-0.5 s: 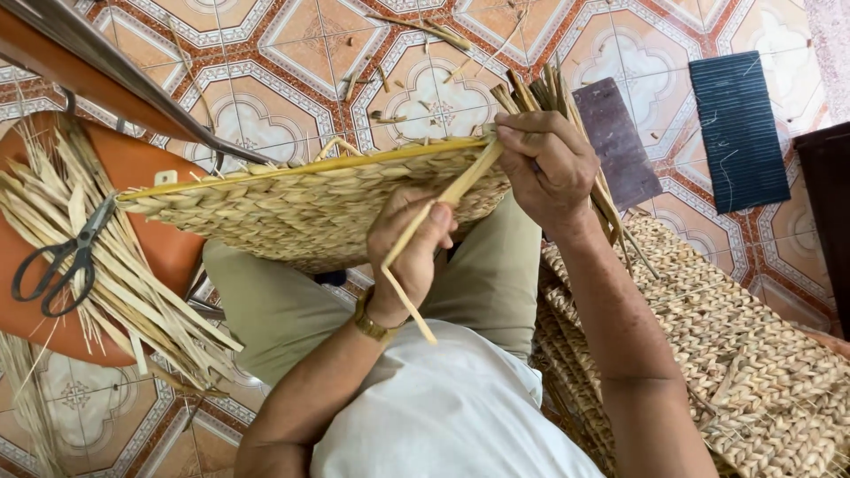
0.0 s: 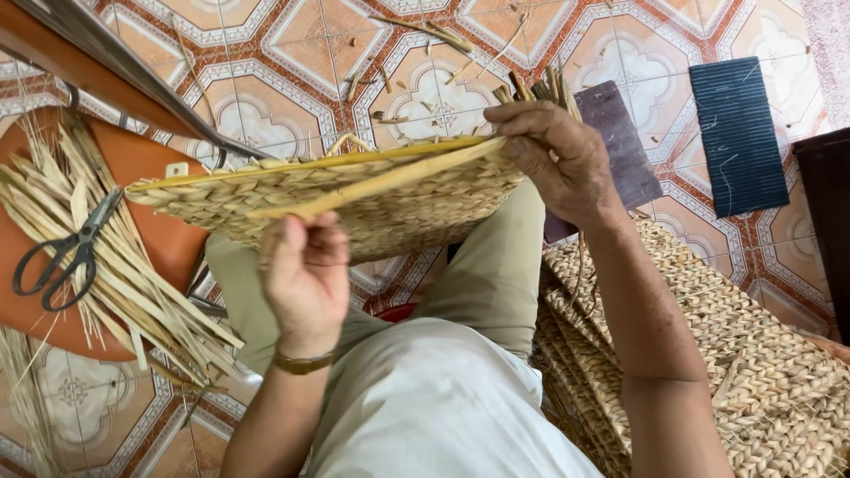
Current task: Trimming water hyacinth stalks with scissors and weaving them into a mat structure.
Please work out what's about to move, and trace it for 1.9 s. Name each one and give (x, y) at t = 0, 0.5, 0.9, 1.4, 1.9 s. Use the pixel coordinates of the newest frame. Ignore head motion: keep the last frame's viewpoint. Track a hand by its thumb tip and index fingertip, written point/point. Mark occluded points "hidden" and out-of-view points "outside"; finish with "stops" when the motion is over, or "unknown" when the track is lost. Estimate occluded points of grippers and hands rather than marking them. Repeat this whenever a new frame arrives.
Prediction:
dried water hyacinth stalk: (379, 182) (379, 121) (413, 137) (382, 122) (514, 88)
woven mat panel with yellow frame edge: (352, 208) (301, 210) (394, 217) (367, 206) (388, 223)
left hand: (286, 223)/(304, 232) (429, 173)/(416, 131) (412, 152)/(389, 121) (350, 107)/(338, 97) (502, 60)/(506, 54)
right hand: (509, 139)/(503, 133) (490, 146)/(500, 135) (483, 152)/(489, 141) (480, 149)/(485, 141) (484, 138)/(492, 138)

